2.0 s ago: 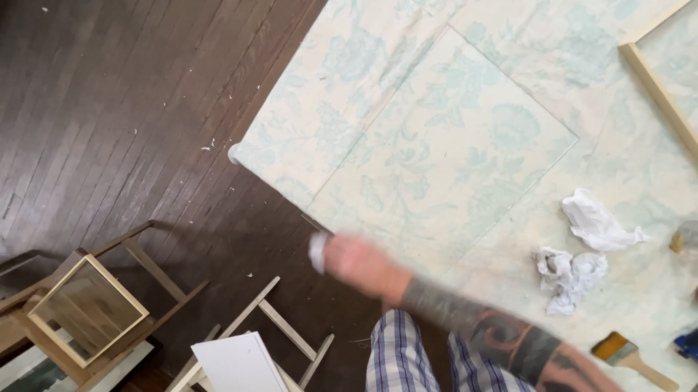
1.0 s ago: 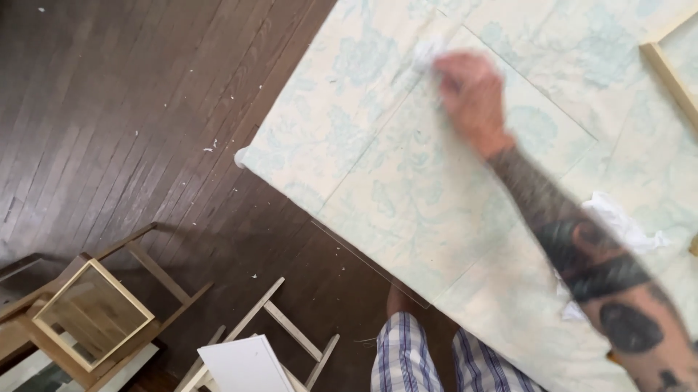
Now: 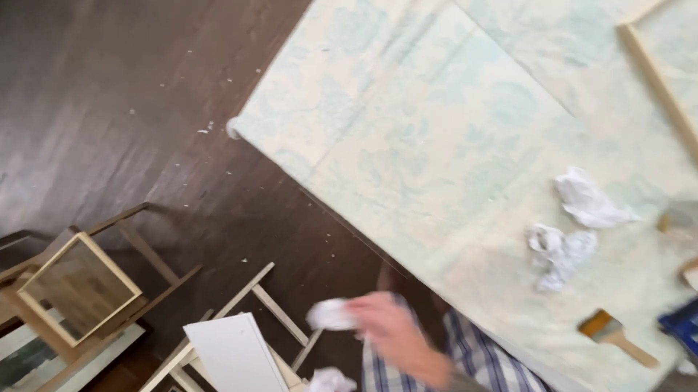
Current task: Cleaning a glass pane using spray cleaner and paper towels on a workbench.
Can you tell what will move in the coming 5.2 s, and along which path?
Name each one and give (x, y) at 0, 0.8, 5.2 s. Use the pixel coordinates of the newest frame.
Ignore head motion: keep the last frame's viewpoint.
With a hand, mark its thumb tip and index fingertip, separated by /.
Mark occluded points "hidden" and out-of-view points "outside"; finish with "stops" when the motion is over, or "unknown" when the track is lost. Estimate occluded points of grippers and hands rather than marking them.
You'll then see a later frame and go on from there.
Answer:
white paper towel wad: (330, 315) (522, 138) (365, 110)
right hand: (367, 322)/(352, 314) (543, 149)/(536, 134) (377, 123)/(373, 114)

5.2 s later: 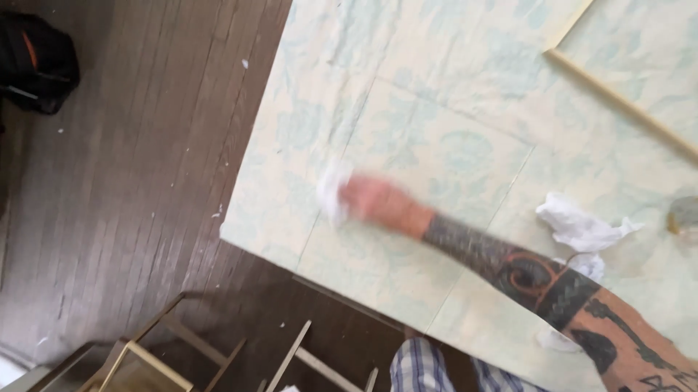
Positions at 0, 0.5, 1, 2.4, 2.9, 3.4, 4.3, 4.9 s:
white paper towel wad: (333, 192) (486, 143) (386, 371) (353, 162) (426, 179) (463, 198) outside (497, 386)
right hand: (347, 201)/(341, 192) (505, 156)/(501, 154) (402, 371)/(389, 369) (367, 175)/(360, 169) (441, 200)/(428, 190) (471, 224)/(456, 214) outside/(553, 383) outside/(697, 379)

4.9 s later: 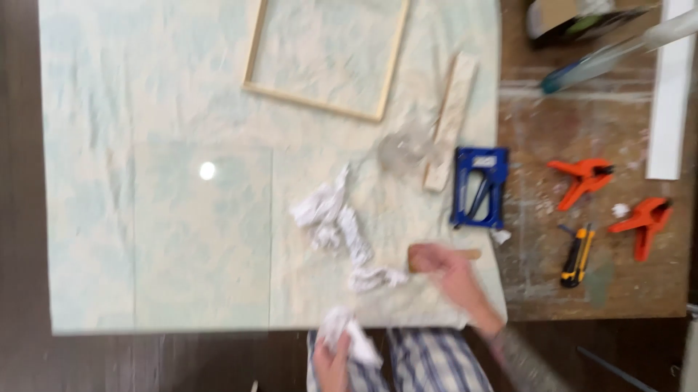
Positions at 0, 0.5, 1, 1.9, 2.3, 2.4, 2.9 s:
white paper towel wad: (347, 333) (301, 352) (258, 369) outside outside outside outside
spray bottle of blue cleaner: (611, 60) (593, 58) (484, 241) (322, 272) (325, 325) (333, 328) (416, 242)
right hand: (420, 258)/(415, 251) (626, 24)/(656, 50) (455, 215)/(449, 212) (270, 254)/(279, 248) (279, 332)/(281, 323) (292, 340)/(292, 335) (402, 241)/(406, 227)

